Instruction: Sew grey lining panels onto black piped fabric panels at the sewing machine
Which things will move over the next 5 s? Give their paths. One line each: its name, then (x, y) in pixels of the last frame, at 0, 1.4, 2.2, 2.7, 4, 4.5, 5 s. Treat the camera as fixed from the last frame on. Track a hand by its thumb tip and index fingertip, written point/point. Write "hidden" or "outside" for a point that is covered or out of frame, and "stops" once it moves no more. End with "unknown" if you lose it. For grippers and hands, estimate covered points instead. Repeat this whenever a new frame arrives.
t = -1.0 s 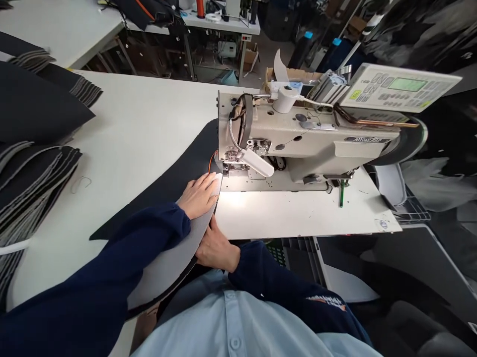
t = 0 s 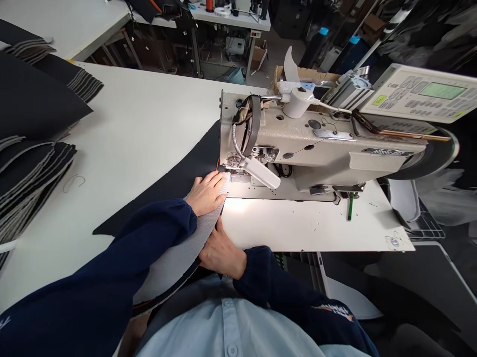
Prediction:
grey lining panel: (185, 248) (201, 198) (203, 182) (204, 178) (206, 168) (205, 157) (204, 151)
black panel with orange piping: (173, 184) (175, 183) (182, 169) (181, 163) (180, 151) (177, 148) (174, 144)
left hand: (225, 194)/(228, 178) (218, 211)/(223, 202) (219, 202)/(224, 198) (219, 198)/(222, 197) (215, 200)/(218, 200) (221, 191)/(224, 194) (213, 194)/(218, 198)
right hand: (195, 254)/(192, 243) (210, 245)/(210, 235) (212, 236)/(211, 225) (206, 237)/(206, 228) (203, 222)/(201, 214) (208, 214)/(207, 212) (213, 206)/(210, 205)

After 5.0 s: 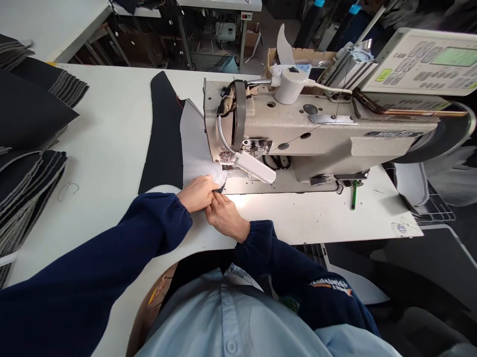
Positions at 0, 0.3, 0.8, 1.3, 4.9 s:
grey lining panel: (196, 149) (194, 148) (189, 145) (186, 146) (184, 134)
black panel with orange piping: (164, 144) (163, 145) (157, 147) (151, 151) (152, 144)
left hand: (209, 193)/(215, 196) (216, 188)/(223, 188) (214, 189)/(220, 185) (209, 199)/(216, 195) (218, 179)/(219, 170)
right hand: (210, 205)/(208, 204) (212, 205)/(209, 203) (215, 205)/(211, 198) (219, 201)/(217, 192) (195, 209)/(199, 206)

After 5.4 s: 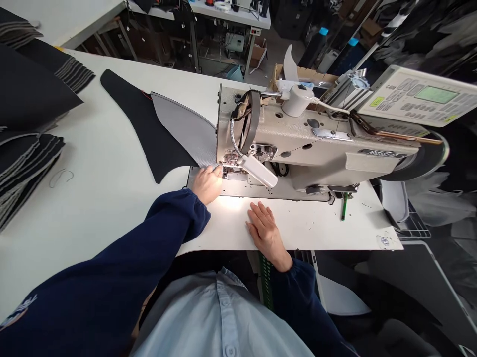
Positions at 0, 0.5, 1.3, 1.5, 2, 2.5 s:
grey lining panel: (189, 129) (189, 134) (189, 135) (187, 134) (183, 132) (192, 221)
black panel with orange piping: (155, 135) (150, 137) (148, 135) (148, 134) (141, 134) (137, 215)
left hand: (217, 179)/(222, 173) (218, 180)/(222, 173) (220, 181)/(225, 178) (219, 180)/(225, 178) (212, 179)/(219, 176) (185, 302)/(198, 297)
right hand: (250, 223)/(246, 213) (252, 224)/(247, 212) (252, 225)/(244, 211) (252, 225)/(245, 211) (251, 225)/(244, 213) (220, 212)/(223, 211)

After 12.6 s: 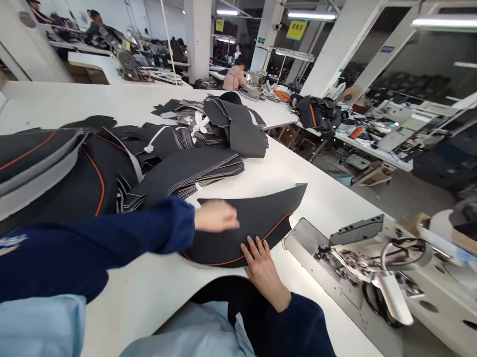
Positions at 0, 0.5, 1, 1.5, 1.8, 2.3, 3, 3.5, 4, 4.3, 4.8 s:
black panel with orange piping: (242, 226) (242, 230) (255, 249) (275, 224) (276, 224) (278, 223) (282, 226) (289, 226) (285, 228) (288, 226) (292, 220)
grey lining panel: (179, 169) (202, 163) (227, 210) (260, 273) (261, 273) (263, 276) (270, 279) (273, 273) (294, 253) (297, 251) (302, 244)
left hand: (234, 225)/(226, 223) (215, 166)/(201, 157) unknown
right hand: (246, 263)/(241, 244) (244, 270)/(248, 241) (260, 283)/(262, 259) (264, 282)/(260, 276) (263, 284)/(260, 279) (263, 286)/(261, 277) (277, 290)/(275, 284) (283, 294)/(283, 282) (278, 305)/(281, 287) (283, 299)/(286, 282) (288, 289)/(288, 283)

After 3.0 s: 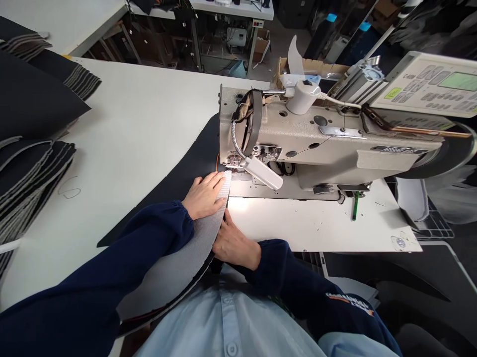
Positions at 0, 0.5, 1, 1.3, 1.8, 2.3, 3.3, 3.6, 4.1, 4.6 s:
black panel with orange piping: (173, 188) (178, 182) (173, 190) (176, 183) (179, 172) (181, 163) (178, 152) (178, 147) (177, 144) (176, 141)
grey lining panel: (183, 258) (188, 243) (198, 204) (201, 198) (203, 186) (204, 178) (204, 169) (205, 169) (204, 158) (205, 152)
left hand: (223, 197)/(227, 180) (218, 210)/(224, 192) (212, 218)/(219, 201) (217, 210)/(221, 192) (220, 208)/(223, 202) (216, 206)/(222, 198) (219, 190)/(223, 189) (210, 202)/(220, 196) (218, 193)/(220, 196) (215, 193)/(218, 196)
right hand: (208, 244)/(207, 238) (212, 244)/(209, 233) (210, 259)/(208, 241) (214, 247)/(211, 231) (219, 230)/(218, 224) (211, 241)/(210, 231) (198, 237)/(198, 232) (201, 230)/(202, 222) (203, 223)/(205, 223) (212, 209)/(210, 210)

